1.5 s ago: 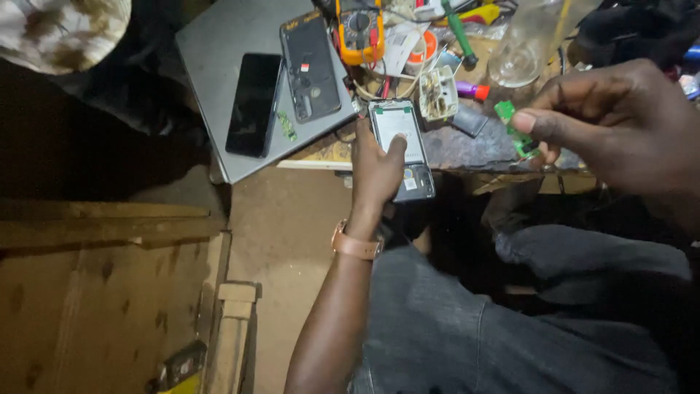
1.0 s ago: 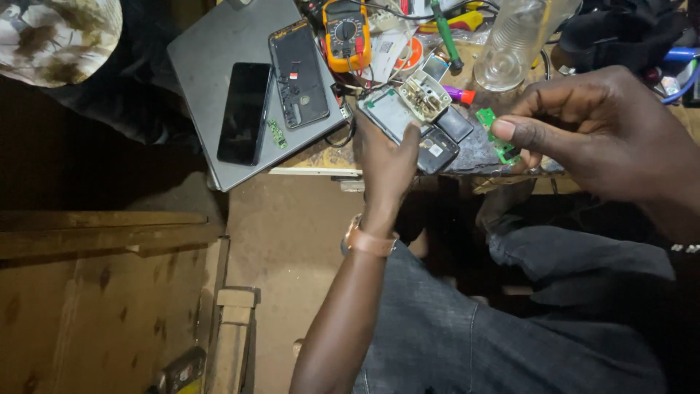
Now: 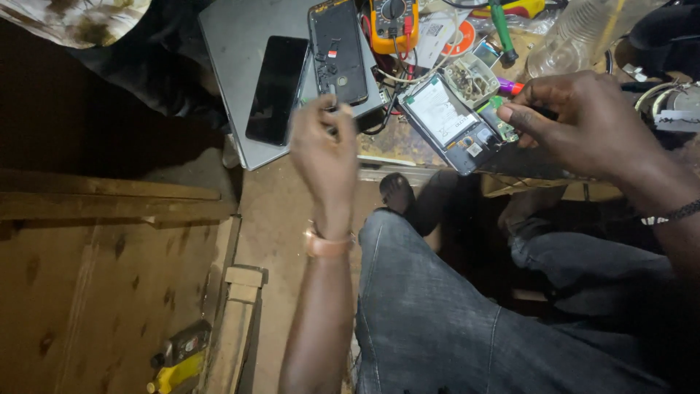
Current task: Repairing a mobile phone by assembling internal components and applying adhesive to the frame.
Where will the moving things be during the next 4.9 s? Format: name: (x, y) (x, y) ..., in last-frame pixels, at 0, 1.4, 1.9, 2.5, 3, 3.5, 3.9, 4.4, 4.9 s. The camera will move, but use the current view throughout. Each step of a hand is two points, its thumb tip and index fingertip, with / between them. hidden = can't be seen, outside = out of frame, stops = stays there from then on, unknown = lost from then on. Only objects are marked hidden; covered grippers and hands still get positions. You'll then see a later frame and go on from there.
small green circuit board: (501, 120) (430, 131) (398, 113) (382, 124) (383, 123) (400, 144) (399, 123) (394, 127) (393, 127)
tiny black phone part: hidden (416, 129) (389, 119) (409, 122) (413, 129) (418, 135) (414, 120) (408, 121) (405, 124)
left hand: (341, 105)/(333, 101) (408, 127)/(419, 134) (385, 125)/(391, 134) (400, 127)/(408, 125) (399, 129)/(387, 107) (413, 140)/(354, 84) (396, 129)/(397, 125) stops
right hand: (501, 116)/(514, 131) (435, 103)/(436, 133) (393, 140)/(403, 137) (412, 131)/(415, 133) (423, 110)/(416, 100) (428, 132)/(415, 129) (418, 122)/(412, 113) (414, 128)/(408, 114) (413, 128)/(406, 114)

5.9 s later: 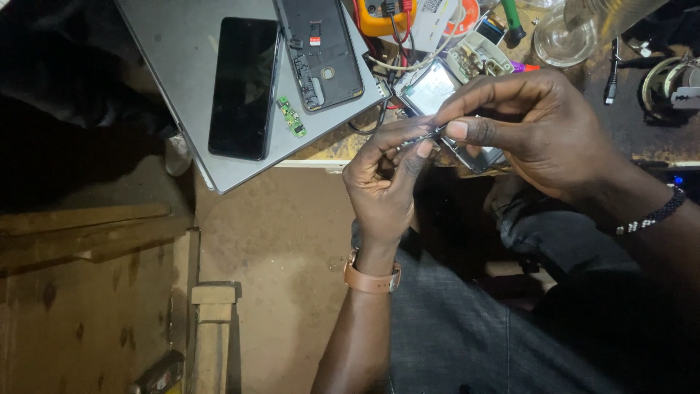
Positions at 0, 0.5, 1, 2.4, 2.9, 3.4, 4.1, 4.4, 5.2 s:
small green circuit board: (419, 139) (419, 138) (418, 139) (427, 147) (429, 148) (428, 145) (430, 148) (428, 143) (423, 142)
left hand: (427, 141)/(426, 133) (423, 141)/(421, 132) (422, 141)/(421, 133) (432, 146)/(437, 134) (429, 143)/(438, 138) (425, 143)/(433, 135) (440, 144)/(443, 136) (428, 140)/(432, 132) (431, 149)/(427, 134)
right hand: (449, 132)/(437, 120) (449, 133)/(437, 121) (446, 134)/(433, 120) (449, 144)/(442, 126) (453, 138)/(439, 121) (453, 144)/(448, 131) (456, 136)/(457, 137) (449, 149)/(442, 127) (447, 149)/(449, 139)

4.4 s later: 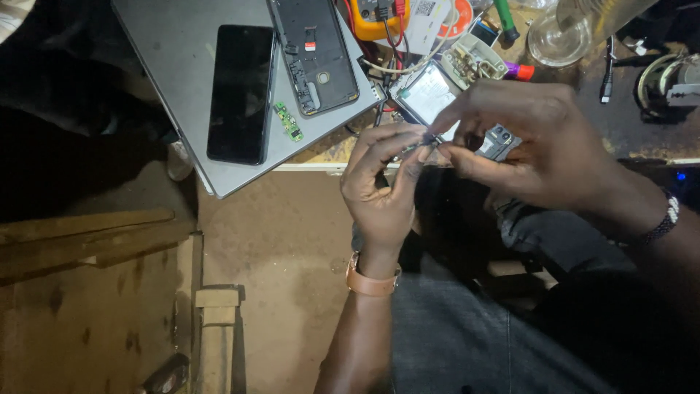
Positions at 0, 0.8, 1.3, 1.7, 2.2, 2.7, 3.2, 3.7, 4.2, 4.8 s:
small green circuit board: (419, 147) (414, 146) (421, 149) (417, 147) (418, 152) (415, 148) (405, 139) (402, 138) (400, 140) (415, 137)
left hand: (419, 144)/(423, 135) (422, 152)/(419, 138) (404, 157)/(424, 132) (414, 151)/(405, 115) (427, 153)/(423, 148) (430, 151)/(421, 140) (406, 142)/(401, 110) (413, 140)/(408, 127) (410, 142)/(407, 129) (420, 137)/(418, 119)
right hand: (439, 152)/(432, 131) (438, 152)/(440, 142) (444, 154)/(439, 156) (437, 156)/(438, 151) (441, 154)/(437, 150) (440, 151)/(440, 149) (448, 107)/(445, 102) (288, 46)/(292, 39) (306, 41)/(306, 42) (490, 33)/(478, 21)

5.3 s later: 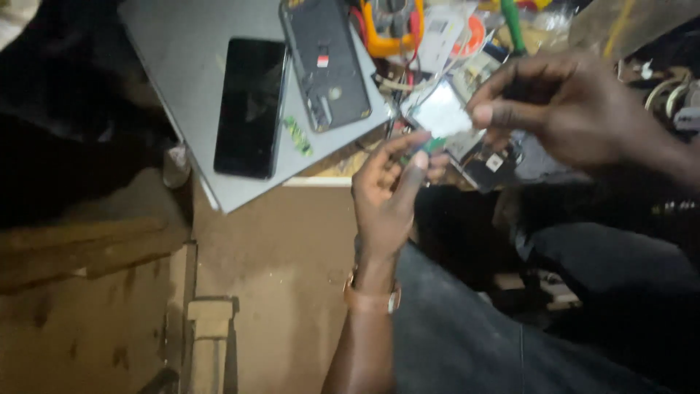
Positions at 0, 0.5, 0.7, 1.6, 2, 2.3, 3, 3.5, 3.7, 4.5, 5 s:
small green circuit board: (425, 149) (428, 144) (427, 146) (422, 134) (417, 135) (413, 134) (414, 136) (420, 137) (422, 134) (429, 136) (446, 150)
tiny black phone part: hidden (468, 131) (466, 128) (447, 140) (438, 146) (434, 150) (440, 141) (445, 134) (450, 129) stops
left hand: (425, 153)/(427, 139) (429, 151)/(427, 132) (428, 151)/(426, 134) (448, 157)/(434, 148) (427, 149)/(430, 148) (426, 148)/(429, 152) (423, 150)/(424, 156) (424, 162)/(399, 128) (428, 155)/(400, 120) (418, 151)/(419, 144) (429, 152)/(418, 140)
right hand: (472, 119)/(469, 118) (473, 137)/(453, 128) (473, 136)/(454, 119) (438, 139)/(439, 146) (444, 127)/(448, 149) (435, 157)/(438, 154) (435, 164)/(431, 141) (452, 136)/(444, 126) (456, 129)/(445, 119) (455, 132)/(453, 124) (455, 132)/(452, 124)

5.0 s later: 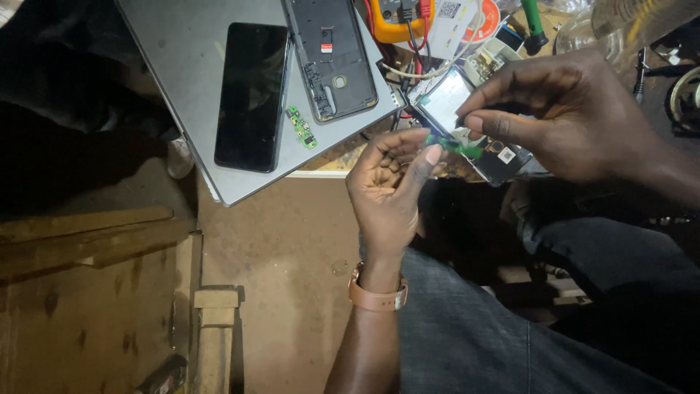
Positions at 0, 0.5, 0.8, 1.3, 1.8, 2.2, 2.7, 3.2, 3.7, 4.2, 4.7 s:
tiny black phone part: (460, 120) (452, 137) (452, 137) (456, 138) (454, 134) (453, 135) (455, 132) (456, 134) (455, 133) (458, 136) (457, 138)
right hand: (465, 127)/(462, 118) (458, 141)/(453, 134) (454, 145)/(450, 130) (462, 141)/(446, 119) (461, 137)/(449, 112) (458, 136)/(452, 106) (458, 133)/(462, 116) (460, 130)/(458, 122) (457, 128)/(471, 117) (456, 131)/(470, 123) (458, 137)/(470, 127)

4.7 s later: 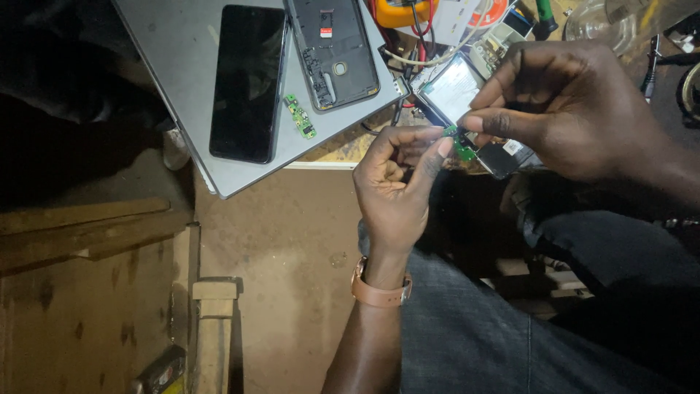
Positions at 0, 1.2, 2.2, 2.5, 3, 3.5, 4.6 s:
small green circuit board: (459, 143) (460, 140) (452, 133) (446, 132) (443, 131) (448, 146) (452, 141)
left hand: (446, 142)/(438, 132) (441, 141)/(432, 127) (425, 137)/(428, 126) (418, 137)/(431, 124) (428, 143)/(427, 121) (448, 149)/(447, 141) (414, 147)/(415, 112)
right hand: (463, 128)/(476, 117) (460, 133)/(454, 97) (475, 155)/(457, 104) (469, 141)/(466, 137) (465, 141)/(465, 134) (494, 138)/(473, 130) (486, 138)/(477, 117)

